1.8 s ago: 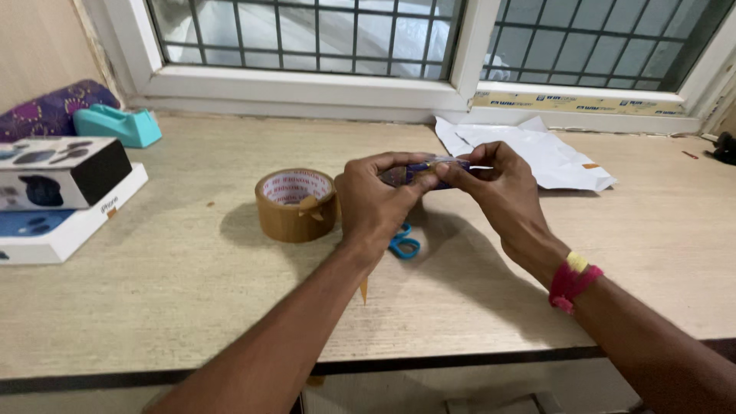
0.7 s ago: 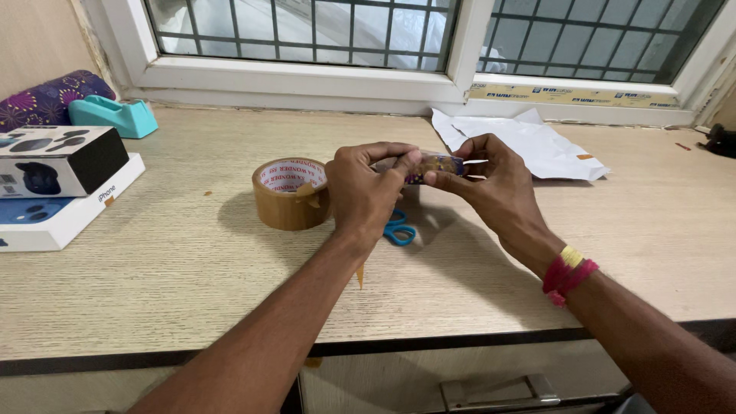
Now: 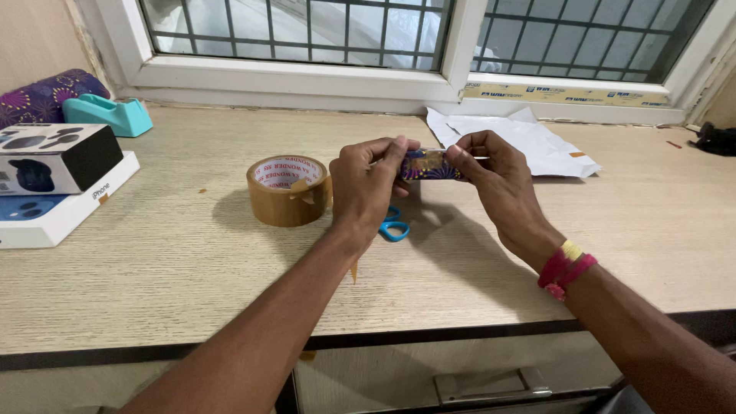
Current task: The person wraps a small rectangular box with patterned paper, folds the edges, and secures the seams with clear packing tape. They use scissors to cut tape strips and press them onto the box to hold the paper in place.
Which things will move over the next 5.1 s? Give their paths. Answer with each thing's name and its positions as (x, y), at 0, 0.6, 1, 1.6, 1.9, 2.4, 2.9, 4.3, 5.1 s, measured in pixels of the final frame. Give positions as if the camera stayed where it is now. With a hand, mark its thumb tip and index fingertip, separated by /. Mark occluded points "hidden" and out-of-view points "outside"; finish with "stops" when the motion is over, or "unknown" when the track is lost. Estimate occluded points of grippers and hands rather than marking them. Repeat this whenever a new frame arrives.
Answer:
box wrapped in purple patterned paper: (432, 167) (437, 168) (427, 154) (429, 172) (432, 160) (430, 170) (434, 184) (420, 172) (420, 172)
blue-handled scissors: (391, 227) (391, 227) (391, 227) (391, 227) (391, 227) (391, 227) (391, 227) (374, 229) (380, 229)
brown packing tape roll: (287, 190) (287, 190) (287, 190) (287, 190) (287, 190) (287, 190) (287, 190) (303, 188) (324, 192)
left hand: (404, 141)/(416, 149) (420, 137)/(432, 148) (397, 164)/(385, 121) (383, 179)/(351, 145) (382, 163)/(358, 140) (402, 167)/(386, 151) (398, 197)/(384, 163) (297, 195)/(287, 187) (317, 210)/(308, 197)
right hand: (452, 152)/(453, 156) (423, 188)/(465, 152) (471, 148)/(473, 152) (490, 138)/(475, 175) (495, 141)/(479, 157) (461, 175)/(457, 159) (457, 203)/(455, 151) (388, 224)/(377, 204) (395, 230)/(377, 216)

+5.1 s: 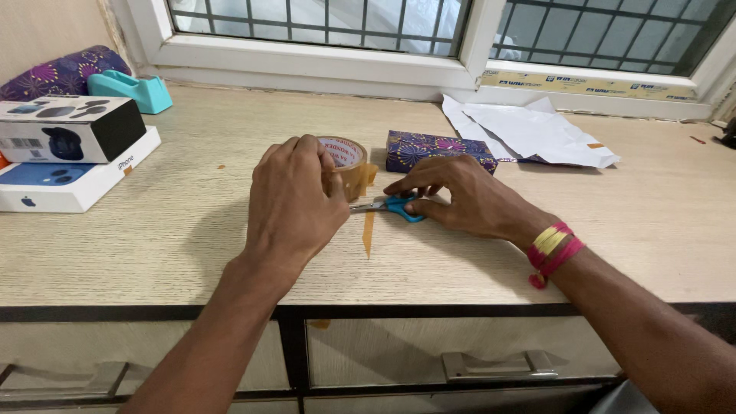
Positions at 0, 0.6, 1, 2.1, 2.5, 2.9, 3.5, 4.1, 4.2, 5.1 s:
blue-handled scissors: (393, 206) (394, 208) (411, 182) (421, 170) (420, 158) (423, 151) (427, 148) (429, 147) (428, 147) (412, 199)
brown packing tape roll: (339, 166) (335, 159) (307, 154) stops
small piece of brown tape: hidden (324, 151) (355, 109) (388, 110) (399, 103) (398, 103) (406, 103) (410, 107) (409, 107) (374, 88)
left hand: (332, 184)/(323, 171) (332, 193)/(317, 147) (351, 128)/(349, 113) (382, 122)/(368, 100) (394, 120)/(378, 105) (394, 120)/(384, 110) (393, 117)/(391, 113) (399, 124)/(394, 116) (399, 124)/(395, 117) (360, 100)/(369, 90)
right hand: (408, 207)/(391, 192) (411, 208)/(393, 193) (424, 189)/(405, 169) (422, 191)/(417, 176) (419, 172)/(409, 173) (428, 162)/(411, 168) (436, 157)/(415, 167) (433, 157)/(426, 169) (429, 158)/(423, 173) (424, 208)/(418, 189)

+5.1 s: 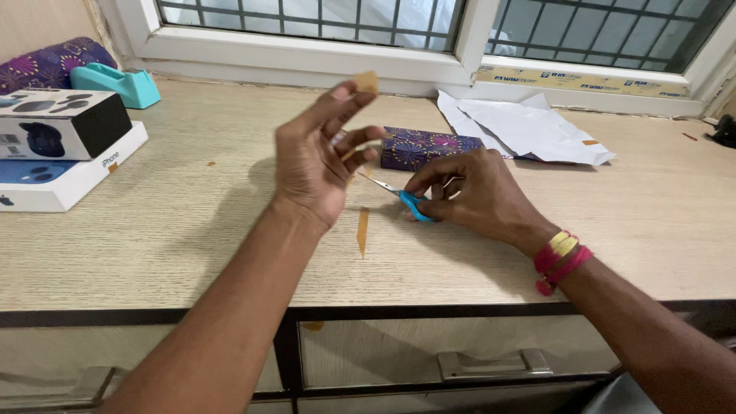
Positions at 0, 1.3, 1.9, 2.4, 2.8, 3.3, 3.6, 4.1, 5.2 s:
box wrapped in purple patterned paper: (429, 148) (429, 148) (429, 148) (447, 150) stops
blue-handled scissors: (405, 198) (393, 212) stops
small piece of brown tape: (365, 83) (424, 107) (458, 113) (449, 119) (443, 123) hidden hidden hidden hidden
left hand: (350, 95)/(359, 85) (370, 106)/(402, 105) (419, 179)/(419, 153) (433, 161)/(423, 126) (424, 151)/(413, 149) (433, 154)/(418, 123) (435, 157)/(421, 120) (432, 156)/(429, 133) (436, 155)/(417, 137)
right hand: (417, 207)/(410, 188) (434, 106)/(426, 112) (466, 109)/(462, 118) (452, 125)/(447, 135) (448, 129)/(451, 132) (445, 135)/(445, 116) (446, 126)/(449, 108) (443, 137)/(448, 120) (443, 134)/(457, 124)

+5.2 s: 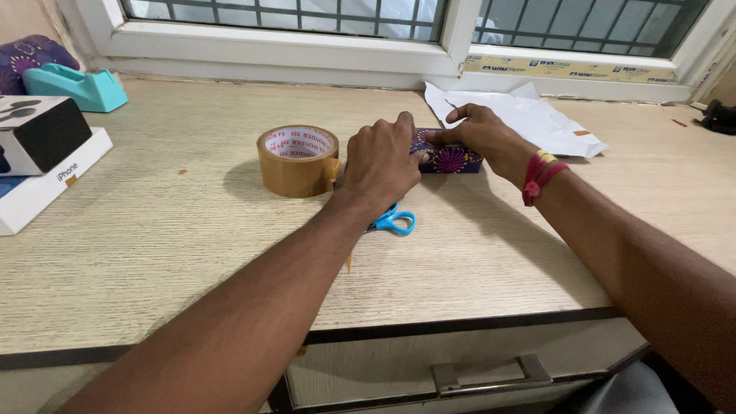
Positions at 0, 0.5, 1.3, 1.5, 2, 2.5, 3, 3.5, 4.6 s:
box wrapped in purple patterned paper: (434, 153) (435, 153) (430, 149) (427, 137) (426, 112) (394, 126) (379, 126) (362, 99) (350, 74)
small piece of brown tape: hidden hidden (433, 140) (431, 124) hidden hidden hidden hidden hidden
left hand: (428, 158)/(406, 140) (427, 162)/(410, 131) (403, 163)/(376, 119) (400, 157)/(371, 108) (393, 92)/(379, 126) (367, 138)/(347, 130) (380, 152)/(356, 127) (391, 153)/(364, 133) (391, 157)/(368, 145)
right hand: (434, 136)/(448, 124) (439, 134)/(451, 124) (464, 172)/(456, 129) (464, 160)/(465, 112) (483, 90)/(461, 118) (436, 140)/(442, 124) (404, 146)/(392, 118) (407, 110)/(387, 98) (410, 111)/(387, 68)

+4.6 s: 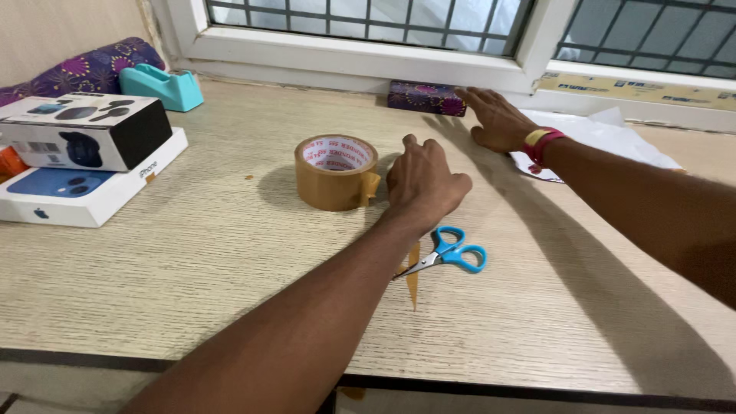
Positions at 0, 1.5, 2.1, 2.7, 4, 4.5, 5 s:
box wrapped in purple patterned paper: (427, 98) (473, 144) stops
brown packing tape roll: (336, 171) (336, 171) (346, 177) (412, 173) (425, 183) (432, 185) (432, 185)
white-backed wrapping paper sheet: (592, 138) (583, 146) (494, 159) (555, 248) stops
left hand: (458, 185)/(433, 169) (415, 113)/(441, 107) (347, 201)/(345, 180) (442, 176)/(410, 160) (447, 203)/(420, 141) (447, 195)/(414, 142) (447, 187)/(415, 133)
right hand: (477, 133)/(457, 88) (588, 167)/(582, 157) (467, 189)/(459, 183) (459, 147)/(455, 123) (451, 137)/(443, 138) (460, 133)/(454, 129) (475, 112)/(440, 123)

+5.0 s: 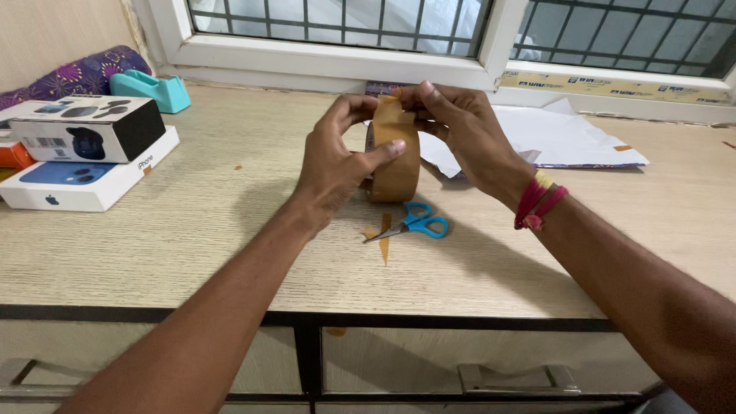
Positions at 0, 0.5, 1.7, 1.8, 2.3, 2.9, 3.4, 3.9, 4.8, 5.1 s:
blue-handled scissors: (412, 223) (412, 223) (412, 223) (412, 223) (412, 223) (412, 223) (426, 228) (438, 203) (474, 152) (456, 131)
brown packing tape roll: (393, 153) (391, 159) (402, 164) (403, 165) (397, 163) (388, 155) (383, 153) (371, 150) (376, 158) (375, 160)
left hand: (403, 151)/(378, 110) (403, 154)/(368, 115) (415, 168)/(381, 115) (417, 170)/(384, 117) (407, 167)/(400, 122) (402, 162)/(391, 106) (396, 160)/(384, 104) (385, 143)/(373, 85) (392, 163)/(383, 112) (394, 163)/(386, 110)
right hand: (423, 88)/(398, 100) (417, 110)/(411, 87) (406, 102)/(416, 82) (430, 78)/(428, 78) (446, 89)/(440, 107) (442, 168)/(434, 164) (440, 235)/(417, 214) (453, 206)/(430, 191) (478, 165)/(469, 149) (469, 145)/(442, 134)

